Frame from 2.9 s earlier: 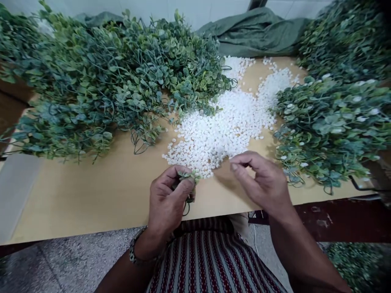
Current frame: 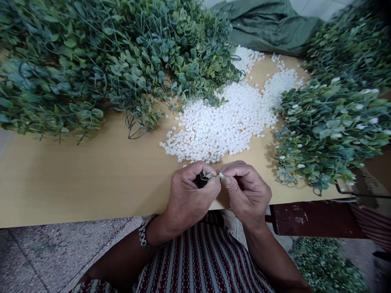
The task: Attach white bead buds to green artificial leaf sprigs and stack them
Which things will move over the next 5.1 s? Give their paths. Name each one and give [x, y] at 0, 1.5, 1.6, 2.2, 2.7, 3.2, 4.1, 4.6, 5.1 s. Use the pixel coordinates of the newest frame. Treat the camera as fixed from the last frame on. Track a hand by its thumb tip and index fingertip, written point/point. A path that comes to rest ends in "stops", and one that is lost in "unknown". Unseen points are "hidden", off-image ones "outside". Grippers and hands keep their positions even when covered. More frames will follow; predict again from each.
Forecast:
green leaf sprig: [206, 177] [190, 172] [190, 173] [206, 177] [208, 183] [207, 183] [212, 186] [211, 182] [211, 177]
white bead bud: [221, 175] [200, 164] [200, 165] [218, 176] [221, 183] [222, 183] [222, 176] [216, 166] [220, 169]
white bead bud: hidden hidden [207, 167] [226, 184] [225, 189] [228, 187] [225, 192] [224, 168] hidden
left hand: [212, 178]/[216, 185] [203, 168]/[195, 167] [205, 170]/[196, 169] [217, 180]/[215, 183] [216, 183]/[220, 191] [217, 188]/[221, 190] [224, 180]/[225, 188] [216, 177]/[217, 168] [215, 169]/[218, 158]
right hand: [223, 178]/[223, 179] [212, 171]/[206, 176] [213, 172]/[209, 175] [224, 181]/[222, 181] [223, 186]/[222, 186] [228, 186]/[225, 186] [225, 191]/[224, 192] [232, 172]/[227, 169] [217, 182]/[222, 187]

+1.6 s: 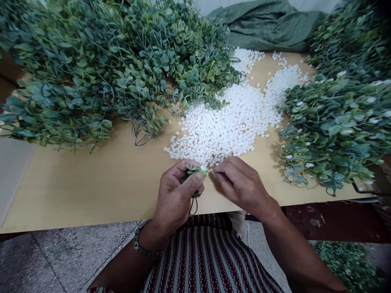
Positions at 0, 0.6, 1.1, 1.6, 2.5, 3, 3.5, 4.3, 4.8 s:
green leaf sprig: [194, 177] [210, 180] [212, 186] [212, 186] [216, 188] [215, 184] [215, 180] [217, 180] [217, 186]
white bead bud: [203, 168] [222, 179] [225, 186] [226, 186] [226, 178] [220, 169] [223, 171] [228, 171] [226, 176]
white bead bud: [211, 170] [229, 186] [228, 192] [231, 190] [229, 194] [228, 170] hidden hidden hidden
left hand: [208, 173]/[200, 172] [221, 182]/[219, 185] [220, 186]/[224, 194] [221, 191]/[225, 192] [228, 182]/[229, 190] [219, 180]/[221, 171] [218, 172]/[221, 161] [220, 176]/[222, 180] [223, 182]/[228, 187]
right hand: [217, 175]/[213, 178] [228, 183]/[226, 184] [227, 189]/[226, 189] [232, 188]/[229, 188] [229, 193]/[228, 195] [237, 174]/[232, 171] [221, 185]/[227, 189] [223, 180]/[223, 185] [226, 187]/[231, 195]

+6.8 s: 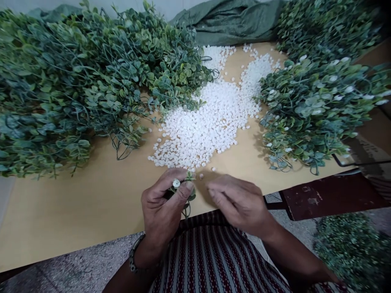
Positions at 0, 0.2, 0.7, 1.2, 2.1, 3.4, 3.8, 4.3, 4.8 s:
green leaf sprig: [185, 189] [186, 187] [191, 188] [200, 190] [201, 190] [199, 188] [199, 188] [202, 190] [208, 188]
white bead bud: [176, 184] [178, 180] [186, 182] [196, 183] [199, 186] [199, 185] [200, 185] [204, 189] [202, 186]
white bead bud: [213, 169] [213, 169] [215, 169] [217, 178] [215, 179] [214, 180] [212, 181] [213, 182] [219, 178]
left hand: [193, 183]/[193, 177] [192, 182]/[193, 176] [200, 183]/[203, 182] [213, 182]/[217, 188] [214, 184]/[219, 191] [208, 186]/[219, 189] [207, 185]/[217, 189] [209, 183]/[216, 191] [215, 186]/[220, 184]
right hand: [213, 190]/[204, 186] [222, 173]/[217, 172] [219, 170]/[217, 174] [218, 178]/[221, 181] [218, 179]/[220, 183] [218, 183]/[215, 184] [217, 185]/[213, 186] [218, 185]/[212, 187] [223, 179]/[221, 182]

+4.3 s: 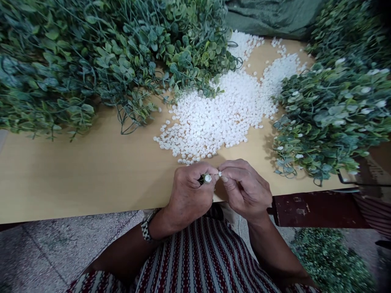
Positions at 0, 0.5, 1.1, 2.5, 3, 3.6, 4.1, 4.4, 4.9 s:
green leaf sprig: [206, 179] [212, 179] [212, 179] [224, 181] [224, 173] [197, 177] [203, 180] [211, 184] [216, 190]
white bead bud: [220, 173] [226, 170] [225, 174] [225, 178] [220, 184] [212, 193] [221, 196] [225, 199] [227, 199]
white bead bud: hidden hidden hidden hidden hidden [210, 155] [218, 161] [225, 171] [226, 182]
left hand: [214, 174]/[221, 183] [221, 177]/[226, 176] [217, 179]/[223, 183] [230, 183]/[226, 140] [229, 172]/[235, 175] [195, 162]/[199, 153] [206, 165]/[206, 178] [219, 173]/[224, 185] [225, 180]/[223, 197]
right hand: [222, 177]/[218, 178] [229, 172]/[228, 174] [229, 177]/[227, 179] [234, 182]/[232, 173] [240, 172]/[239, 167] [218, 157]/[211, 158] [221, 161]/[215, 162] [225, 171]/[222, 173] [227, 182]/[223, 182]

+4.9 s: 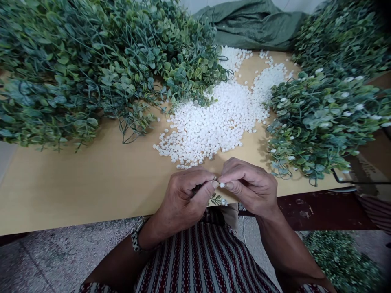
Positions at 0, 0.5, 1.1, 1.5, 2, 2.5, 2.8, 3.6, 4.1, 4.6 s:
green leaf sprig: [213, 193] [214, 197] [214, 204] [213, 205] [213, 207] [215, 203] [208, 187] hidden hidden hidden
green leaf sprig: [136, 124] [136, 124] [136, 124] [136, 124] [136, 124] [136, 124] [136, 124] [136, 124] [136, 124] [129, 128]
white bead bud: [223, 201] [222, 204] [219, 211] [219, 212] [219, 213] [222, 210] [228, 196] hidden hidden hidden
white bead bud: [222, 185] [221, 187] [222, 192] [221, 194] [220, 195] [218, 189] [210, 171] hidden hidden hidden
left hand: [220, 183]/[220, 200] [217, 184]/[219, 201] [212, 189]/[217, 205] [211, 191]/[214, 208] [211, 190]/[212, 209] [215, 190]/[215, 206] [213, 175]/[216, 185] [178, 174]/[185, 169] [128, 161]/[138, 165] [107, 150]/[103, 136]
right hand: [222, 185]/[218, 185] [222, 187]/[219, 186] [223, 192]/[220, 193] [221, 195]/[220, 197] [219, 195]/[221, 196] [216, 191]/[221, 192] [241, 168]/[232, 164] unknown

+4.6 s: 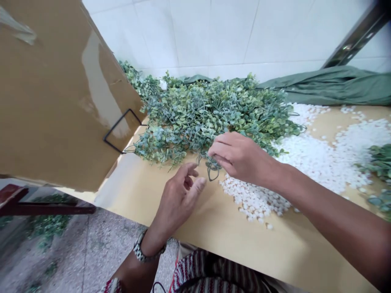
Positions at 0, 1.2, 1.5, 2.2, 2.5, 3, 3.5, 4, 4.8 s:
green leaf sprig: [213, 163] [280, 226] [278, 223] [256, 216] [243, 205] [239, 232] [240, 227] [249, 220] [244, 209]
left hand: [204, 179]/[199, 166] [293, 242]/[281, 229] [305, 244]/[286, 231] [289, 229]/[281, 225] [269, 214]/[261, 209] [257, 227]/[253, 223] [255, 225]/[258, 222] [269, 225]/[270, 223] [266, 217]/[261, 212]
right hand: [215, 154]/[212, 161] [310, 236]/[309, 229] [307, 237]/[314, 243] [325, 254]/[317, 239] [322, 258]/[310, 260] unknown

